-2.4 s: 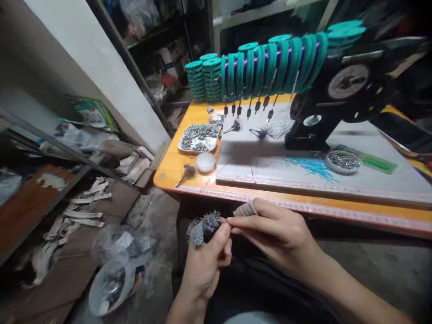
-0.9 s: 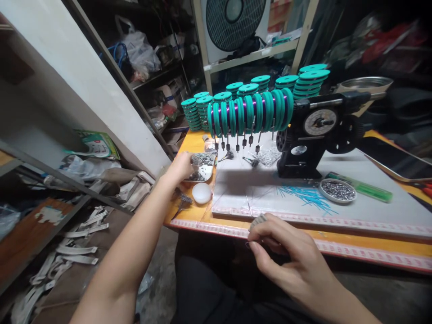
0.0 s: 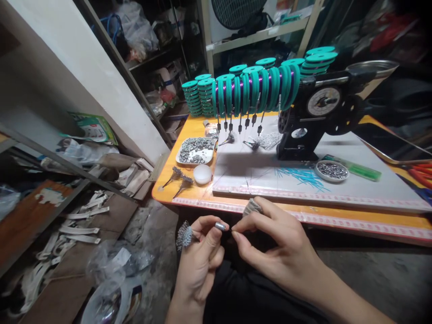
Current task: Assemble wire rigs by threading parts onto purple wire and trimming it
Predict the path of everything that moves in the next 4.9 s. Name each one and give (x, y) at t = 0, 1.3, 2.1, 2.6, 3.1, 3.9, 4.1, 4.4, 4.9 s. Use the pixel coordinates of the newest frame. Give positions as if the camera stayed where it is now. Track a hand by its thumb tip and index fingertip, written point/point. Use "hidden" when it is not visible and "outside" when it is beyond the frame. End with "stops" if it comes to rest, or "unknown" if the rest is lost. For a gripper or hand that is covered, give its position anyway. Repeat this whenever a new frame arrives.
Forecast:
light blue-gray bead bundle: (185, 236) (195, 246) (178, 225) (169, 215) (177, 225) (197, 260) (193, 261) (202, 280) (209, 292)
dark gray bead bundle: (186, 183) (186, 183) (186, 183) (186, 183) (193, 207) (212, 242) (208, 244) (215, 255) (219, 262)
small metal sinker sleeve: (220, 227) (233, 232) hidden hidden hidden hidden hidden hidden hidden
left hand: (220, 226)/(217, 224) (233, 231)/(228, 231) unknown
right hand: (241, 231)/(239, 236) (237, 242)/(229, 224) (245, 226)/(244, 222) (242, 235)/(231, 238) (236, 228)/(229, 229) (238, 231)/(236, 236) (242, 228)/(238, 230) (244, 229)/(239, 229) (245, 232)/(237, 231)

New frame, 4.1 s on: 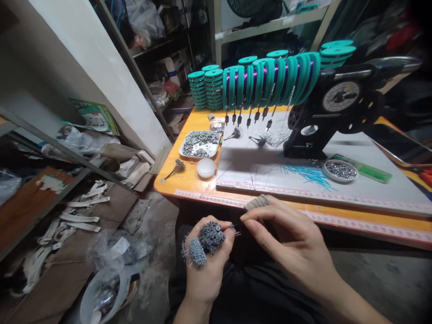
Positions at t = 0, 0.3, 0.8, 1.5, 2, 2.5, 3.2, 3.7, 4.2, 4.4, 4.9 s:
light blue-gray bead bundle: (196, 252) (205, 271) (212, 283) (200, 256) (152, 218) (183, 222) (226, 228) (212, 235) (216, 233) (218, 230) (195, 239)
dark gray bead bundle: (211, 237) (218, 248) (223, 255) (214, 240) (162, 192) (189, 172) stops
left hand: (231, 228)/(229, 229) (231, 236)/(230, 233) (228, 243)/(231, 233) (232, 235)/(234, 233) (186, 191)/(183, 186) unknown
right hand: (248, 222)/(244, 224) (250, 224)/(245, 223) (251, 226)/(244, 225) (253, 235)/(236, 219) (253, 222)/(254, 232) (245, 214)/(238, 217) (242, 226)/(233, 227) (246, 231)/(235, 228) (248, 232)/(235, 229) (249, 230)/(237, 225) (254, 232)/(254, 241)

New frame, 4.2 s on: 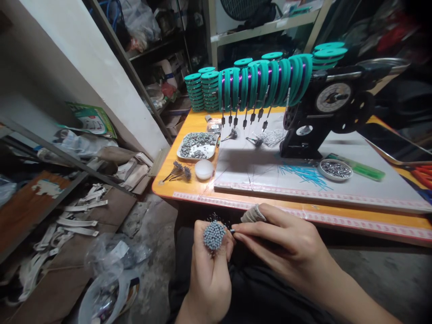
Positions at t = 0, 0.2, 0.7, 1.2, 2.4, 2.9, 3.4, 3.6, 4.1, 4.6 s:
light blue-gray bead bundle: (214, 235) (216, 232) (193, 242) (211, 228) hidden (219, 224) (209, 241) (199, 241) (203, 235) (189, 229)
left hand: (221, 232)/(218, 244) (223, 230)/(224, 244) (194, 227)/(200, 244) (222, 229)/(228, 229) unknown
right hand: (245, 233)/(232, 231) (246, 231)/(235, 227) (252, 233)/(252, 243) (256, 230)/(242, 228) (302, 108)/(301, 96) (270, 225)/(275, 232) (258, 232)/(239, 226) (238, 233)/(228, 232) (209, 162)/(214, 169) (222, 174)/(227, 178)

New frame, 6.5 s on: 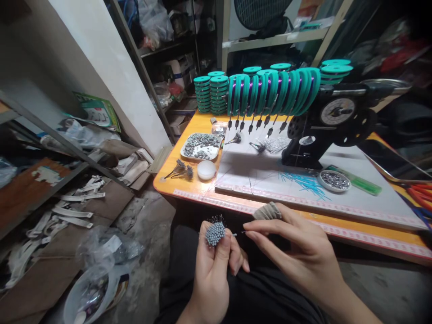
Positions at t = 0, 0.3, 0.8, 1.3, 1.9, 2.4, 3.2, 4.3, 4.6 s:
light blue-gray bead bundle: (215, 233) (225, 234) (194, 212) (233, 212) (241, 215) (229, 227) (237, 229) (192, 140) (197, 140)
left hand: (224, 233)/(228, 248) (234, 234)/(235, 246) (209, 209)/(212, 228) (245, 214)/(250, 221) (247, 222)/(243, 217) (229, 226)/(234, 230) (239, 230)/(243, 231) (198, 142)/(194, 143) (201, 143)/(196, 144)
right hand: (254, 231)/(246, 228) (253, 237)/(244, 229) (279, 225)/(279, 232) (258, 214)/(253, 214) (255, 213)/(251, 217) (259, 225)/(251, 226) (257, 224)/(247, 219) (260, 211)/(252, 213) (264, 204)/(260, 204)

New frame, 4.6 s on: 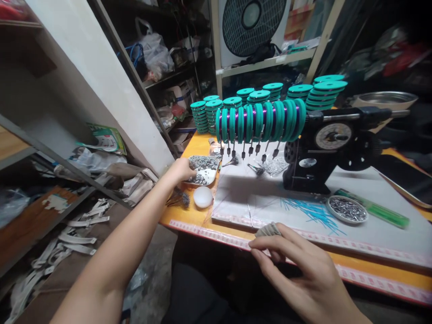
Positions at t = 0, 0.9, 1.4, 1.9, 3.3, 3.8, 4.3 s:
light blue-gray bead bundle: (194, 164) (195, 268) (194, 278) (200, 292) hidden hidden hidden
left hand: (198, 167)/(194, 168) (227, 270)/(224, 265) (230, 277)/(223, 272) (230, 279)/(229, 280) unknown
right hand: (260, 249)/(254, 251) (239, 289)/(248, 308) (240, 289)/(252, 306) (239, 276)/(233, 279) (279, 270)/(270, 259) (322, 149)/(289, 144) (254, 292)/(242, 290)

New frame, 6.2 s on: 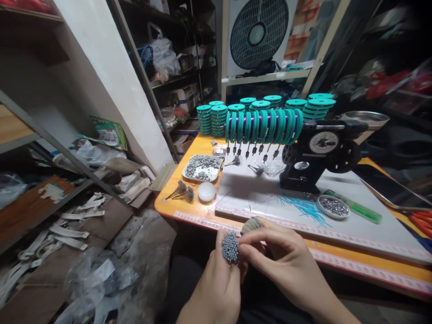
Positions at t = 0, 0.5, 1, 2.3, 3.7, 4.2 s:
light blue-gray bead bundle: (230, 247) (222, 255) (230, 254) (232, 254) (222, 264) (229, 265)
left hand: (236, 254)/(230, 230) (223, 254)/(224, 260) (231, 257)/(233, 266) (240, 258)/(244, 245) (226, 260)/(230, 269) (233, 264)/(235, 271)
right hand: (240, 244)/(238, 247) (251, 252)/(244, 252) (251, 255)/(243, 253) (245, 253)/(238, 258) (252, 258)/(244, 261) (249, 261)/(242, 262)

